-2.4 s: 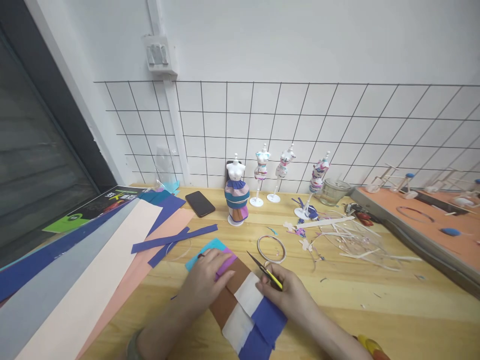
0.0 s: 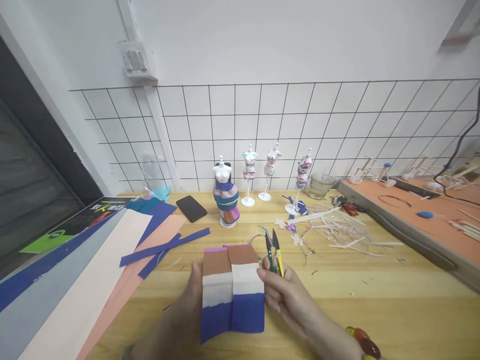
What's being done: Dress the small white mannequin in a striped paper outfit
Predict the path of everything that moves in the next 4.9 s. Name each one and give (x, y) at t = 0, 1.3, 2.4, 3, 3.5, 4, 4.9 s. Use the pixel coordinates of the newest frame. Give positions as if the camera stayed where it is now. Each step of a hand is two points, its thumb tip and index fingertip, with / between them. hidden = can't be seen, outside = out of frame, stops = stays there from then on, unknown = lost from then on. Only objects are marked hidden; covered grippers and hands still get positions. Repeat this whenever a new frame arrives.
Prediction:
multicolored striped paper: (233, 277) (225, 274) (204, 255) (205, 253) (205, 254) (199, 250) (206, 254)
yellow and green thread snips: (274, 254) (262, 266) (254, 287) stops
left hand: (228, 262)/(247, 262) (233, 274)/(231, 249) (211, 252)/(206, 235) (212, 255)/(204, 232) (213, 255)/(205, 234) (208, 250)/(200, 234) (213, 254)/(205, 232)
right hand: (258, 269)/(268, 272) (242, 281)/(256, 284) (255, 272)/(246, 305) (253, 269)/(247, 302) (253, 269)/(247, 301) (250, 273)/(245, 303) (255, 268)/(244, 303)

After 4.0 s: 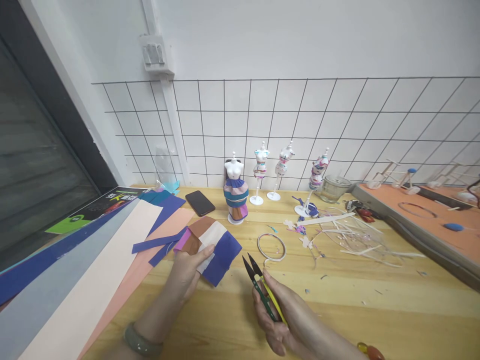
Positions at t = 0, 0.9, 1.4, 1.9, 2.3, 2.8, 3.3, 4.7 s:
multicolored striped paper: (208, 243) (214, 248) (215, 249) (217, 251) (217, 251) (217, 251) (217, 252) (223, 254)
left hand: (217, 244)/(209, 228) (222, 248)/(214, 226) (224, 251)/(214, 225) (224, 253)/(217, 228) (224, 254)/(217, 228) (225, 253)/(217, 227) (223, 252)/(218, 230) (229, 257)/(220, 228)
right hand: (258, 271)/(252, 299) (263, 266)/(251, 299) (265, 266)/(252, 298) (262, 269)/(256, 298) (263, 270)/(260, 300) (262, 270)/(263, 300) (262, 270)/(263, 301) (259, 268)/(256, 296)

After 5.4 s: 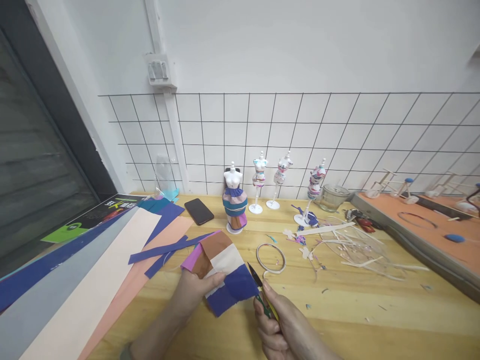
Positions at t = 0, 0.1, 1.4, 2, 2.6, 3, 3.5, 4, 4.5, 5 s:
multicolored striped paper: (221, 266) (220, 266) (224, 270) (225, 271) (226, 270) (227, 273) (228, 275) stops
left hand: (227, 270)/(217, 238) (227, 270)/(217, 238) (231, 275)/(224, 242) (233, 276)/(226, 247) (227, 275)/(226, 247) (229, 271)/(227, 244) (232, 273)/(231, 246) stops
right hand: (263, 282)/(258, 312) (263, 281)/(259, 313) (266, 280)/(261, 313) (265, 278)/(264, 315) (263, 276)/(270, 322) (262, 281)/(267, 322) (263, 283)/(265, 320) (265, 279)/(263, 312) stops

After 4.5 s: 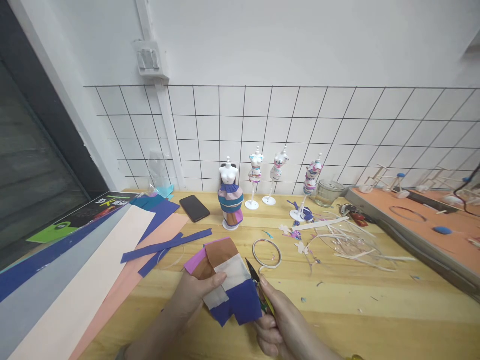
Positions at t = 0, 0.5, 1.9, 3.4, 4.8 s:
multicolored striped paper: (224, 274) (224, 275) (230, 280) stops
left hand: (227, 272)/(226, 245) (227, 271)/(227, 245) (231, 280)/(233, 253) (231, 276)/(235, 259) (233, 277)/(238, 258)

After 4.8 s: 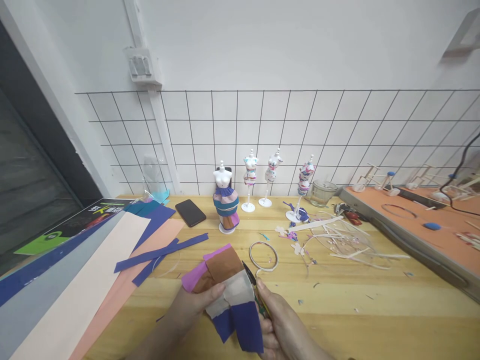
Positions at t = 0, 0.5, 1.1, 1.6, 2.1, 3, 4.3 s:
multicolored striped paper: (227, 286) (224, 284) (226, 287) (235, 308) (229, 306) (227, 301) (213, 288)
yellow and green thread snips: (258, 294) (257, 296) (273, 266) (266, 277) (258, 281) (261, 275) (256, 300)
left hand: (228, 282)/(233, 263) (223, 279)/(227, 257) (231, 300)/(238, 270) (225, 285)/(246, 273) (232, 290)/(234, 267) (225, 278)/(228, 267) (206, 270)/(213, 248)
right hand: (259, 278)/(257, 316) (255, 281)/(256, 320) (263, 270)/(256, 279) (248, 286)/(252, 297) (242, 288)/(252, 303) (254, 278)/(247, 286) (254, 282)/(256, 324)

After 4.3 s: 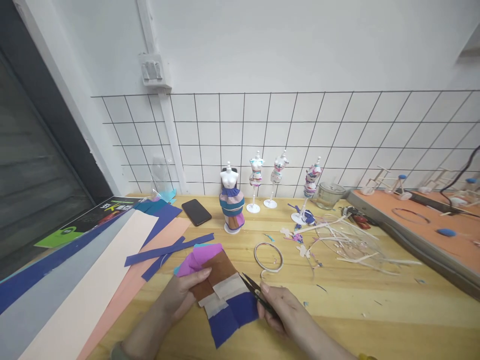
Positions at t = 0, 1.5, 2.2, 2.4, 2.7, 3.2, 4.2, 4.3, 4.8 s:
multicolored striped paper: (220, 285) (222, 289) (224, 293) (224, 291) (223, 297) (221, 295) (225, 296) (225, 295) (226, 292)
left hand: (213, 267)/(219, 247) (220, 275)/(225, 262) (225, 283)/(228, 267) (224, 284)/(229, 264) (209, 262)/(224, 262) (220, 275)/(225, 261) (221, 278)/(228, 267) (221, 278)/(228, 268) (225, 282)/(228, 263)
right hand: (260, 281)/(262, 322) (259, 279)/(256, 319) (261, 278)/(249, 316) (259, 280)/(253, 320) (258, 284)/(251, 322) (258, 282)/(252, 320) (260, 281)/(254, 321) (259, 280)/(255, 319) (259, 280)/(260, 316)

